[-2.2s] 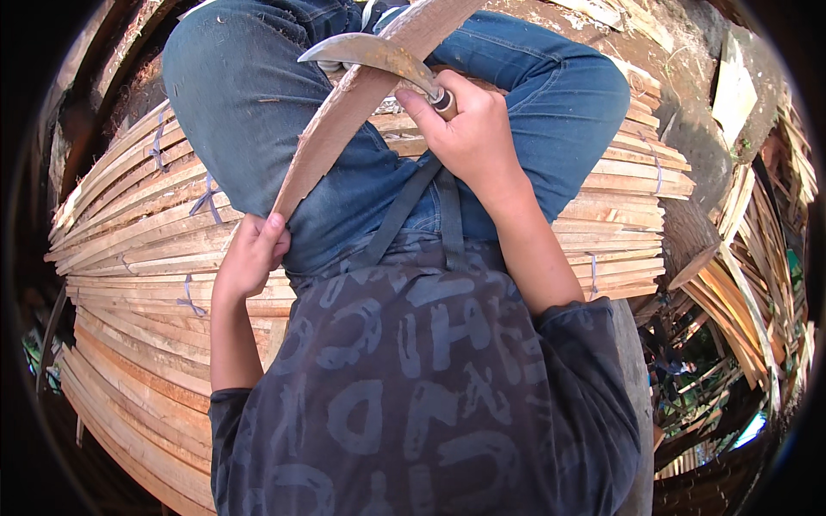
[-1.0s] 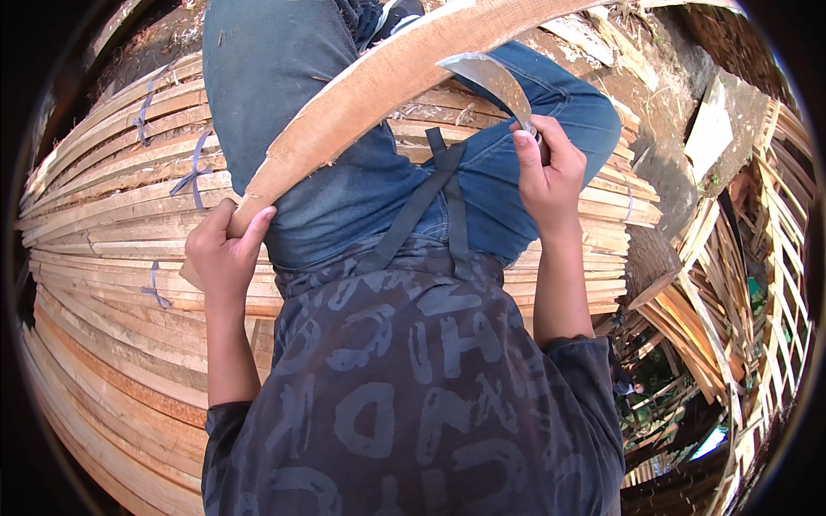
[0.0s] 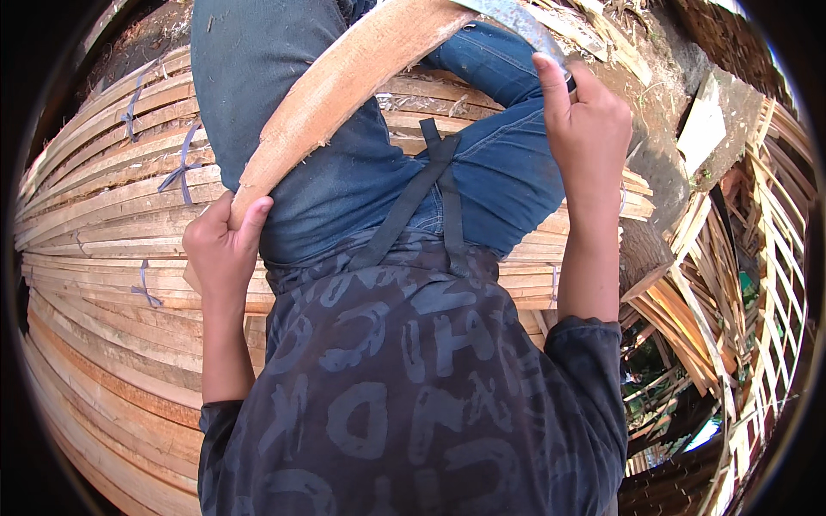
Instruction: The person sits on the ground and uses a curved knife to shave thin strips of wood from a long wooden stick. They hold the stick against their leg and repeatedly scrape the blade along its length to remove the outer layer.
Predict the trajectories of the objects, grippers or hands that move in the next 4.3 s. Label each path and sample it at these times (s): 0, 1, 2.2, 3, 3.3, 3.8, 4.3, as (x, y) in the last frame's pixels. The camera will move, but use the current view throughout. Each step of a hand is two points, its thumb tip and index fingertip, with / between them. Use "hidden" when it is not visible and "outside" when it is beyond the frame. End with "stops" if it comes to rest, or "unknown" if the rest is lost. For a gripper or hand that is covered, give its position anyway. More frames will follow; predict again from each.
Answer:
long flat wooden slat: (385, 41) (385, 54) (402, 46) (416, 49) (418, 48) (413, 49) (411, 45)
curved knife: (527, 26) (497, 31) (514, 29) (610, 0) (567, 19) (666, 40) (534, 21)
left hand: (269, 196)/(239, 216) (276, 190)/(245, 219) (281, 180)/(239, 218) (290, 183)/(243, 222) (283, 184)/(241, 220) stops
right hand: (544, 56)/(573, 90) (514, 70)/(563, 103) (535, 64)/(574, 94) (612, 24)/(630, 68) (572, 41)/(597, 80) (663, 64)/(665, 105) (553, 57)/(580, 96)

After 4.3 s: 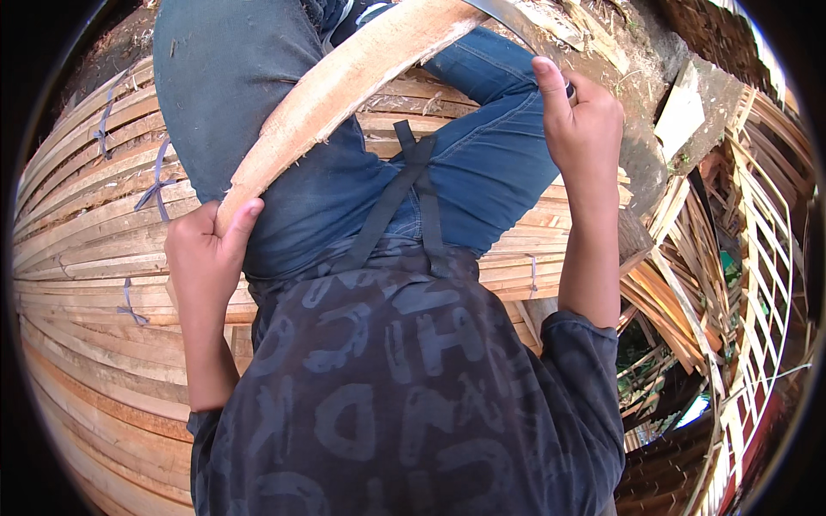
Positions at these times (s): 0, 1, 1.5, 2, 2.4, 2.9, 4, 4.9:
long flat wooden slat: (385, 49) (375, 47) (378, 49) (402, 54) (398, 52) (411, 56) (397, 58) (411, 38)
curved knife: (514, 22) (607, 13) (563, 18) (631, 7) (601, 6) (616, 11) (489, 53) (648, 50)
right hand: (533, 61)/(558, 97) (608, 38)/(615, 87) (575, 48)/(587, 98) (631, 31)/(642, 78) (593, 29)/(610, 75) (618, 33)/(629, 77) (531, 69)/(568, 90) (649, 82)/(652, 102)

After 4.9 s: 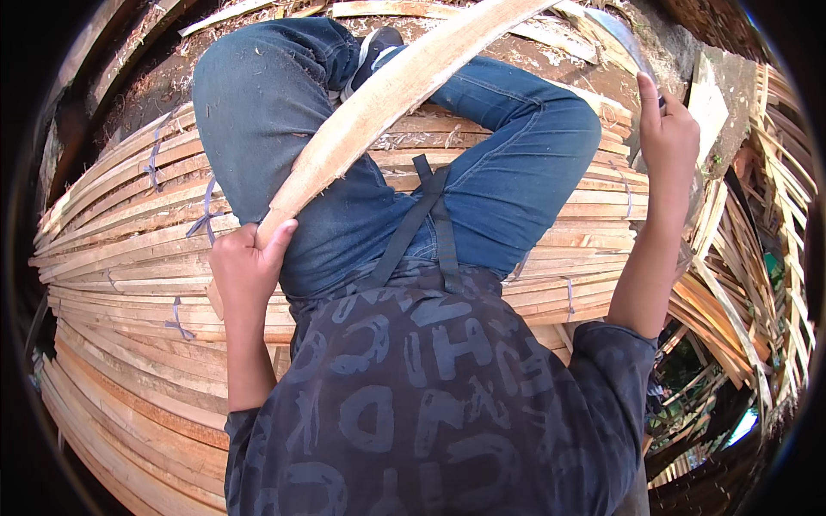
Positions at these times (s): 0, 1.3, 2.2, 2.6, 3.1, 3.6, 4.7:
long flat wooden slat: (407, 80) (404, 90) (376, 103) (367, 100) (373, 105) (392, 108) (385, 98)
curved knife: (626, 41) (504, 71) (457, 93) (475, 67) (557, 65) (535, 49) (558, 31)
right hand: (632, 74)/(646, 95) (524, 105)/(560, 138) (480, 130)/(520, 155) (501, 95)/(539, 116) (570, 100)/(581, 140) (545, 71)/(569, 89) (558, 46)/(587, 82)

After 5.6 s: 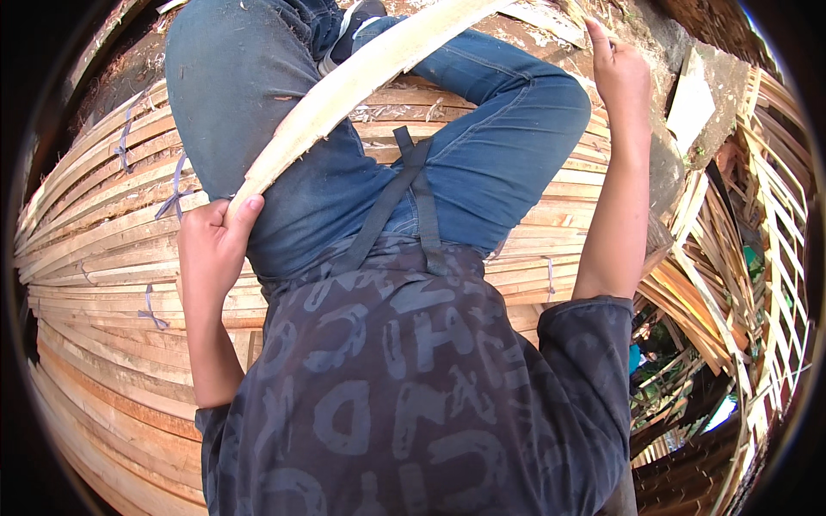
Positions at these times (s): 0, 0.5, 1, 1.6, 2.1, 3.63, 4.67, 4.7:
long flat wooden slat: (385, 57) (383, 61) (395, 53) (398, 60) (392, 60) (415, 22) (412, 32) (411, 33)
curved knife: (576, 10) (488, 17) (568, 14) (542, 12) (531, 61) (391, 97) (463, 24) (462, 24)
left hand: (258, 196)/(229, 239) (253, 198)/(223, 239) (251, 200)/(224, 238) (261, 199)/(224, 235) (246, 192)/(221, 238) (253, 239)/(243, 273) (262, 239)/(249, 274) (261, 239)/(249, 274)
right hand: (567, 24)/(592, 55) (511, 47)/(546, 66) (574, 46)/(593, 74) (577, 53)/(608, 75) (530, 92)/(529, 123) (406, 122)/(452, 134) (483, 57)/(530, 91) (476, 62)/(525, 95)

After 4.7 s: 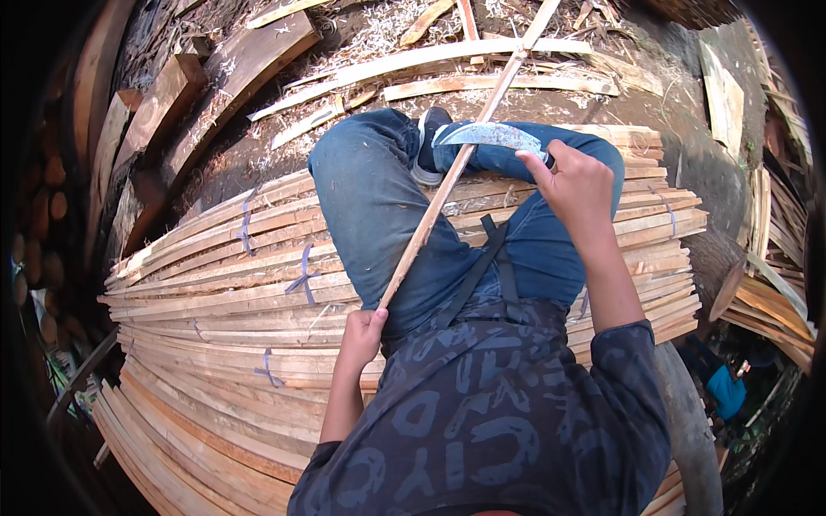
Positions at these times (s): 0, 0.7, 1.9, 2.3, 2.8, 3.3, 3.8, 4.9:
long flat wooden slat: (472, 139) (480, 138) (471, 133) (482, 134) (473, 137) (468, 144) (473, 154) (478, 169)
curved knife: (501, 134) (516, 120) (537, 80) (547, 89) (518, 115) (503, 123) (482, 187) (547, 108)
left hand: (384, 307)/(371, 335) (384, 305)/(370, 334) (384, 302)/(373, 333) (384, 302)/(372, 332) (384, 301)/(371, 331) (384, 299)/(371, 330) (392, 302)/(374, 331) (404, 309)/(379, 334)
right hand: (516, 160)/(556, 173) (526, 148)/(563, 162) (544, 108)/(580, 128) (552, 117)/(582, 125) (534, 135)/(567, 144) (528, 128)/(563, 136) (502, 204)/(540, 206) (562, 130)/(582, 145)

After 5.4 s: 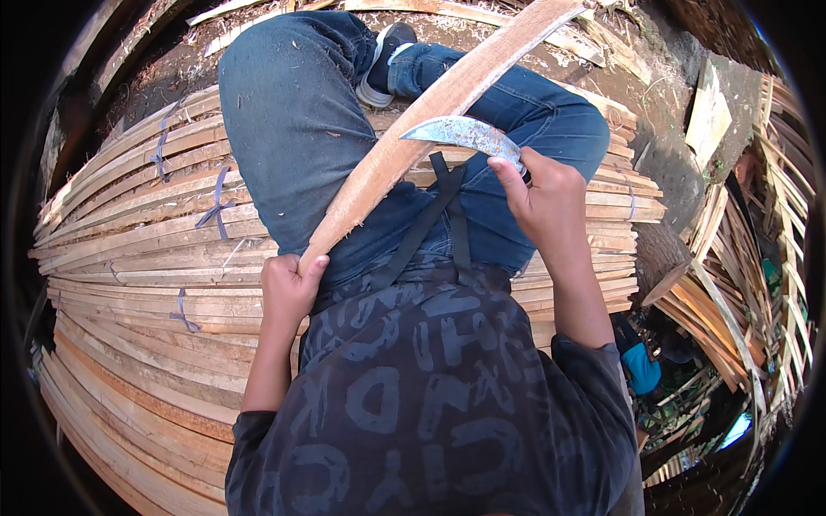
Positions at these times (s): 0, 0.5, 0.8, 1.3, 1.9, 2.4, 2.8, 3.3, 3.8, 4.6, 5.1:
long flat wooden slat: (445, 101) (442, 103) (448, 101) (428, 104) (432, 109) (437, 109) (441, 109) (440, 114) (445, 111) (439, 111) (422, 112)
curved knife: (475, 134) (549, 63) (615, 38) (457, 120) (459, 109) (539, 51) (597, 18) (537, 52) (610, 42) (606, 44) (560, 49)
left hand: (326, 256)/(298, 282) (329, 255)/(300, 282) (326, 255)/(297, 282) (302, 238)/(286, 281) (307, 242)/(289, 281) unknown
right hand: (490, 160)/(524, 177) (557, 95)/(576, 116) (608, 71)/(612, 97) (472, 149)/(514, 170) (477, 135)/(518, 154) (539, 86)/(569, 111) (600, 51)/(616, 78) (536, 87)/(571, 121) (596, 74)/(615, 96) (589, 74)/(605, 103) (562, 76)/(585, 102)

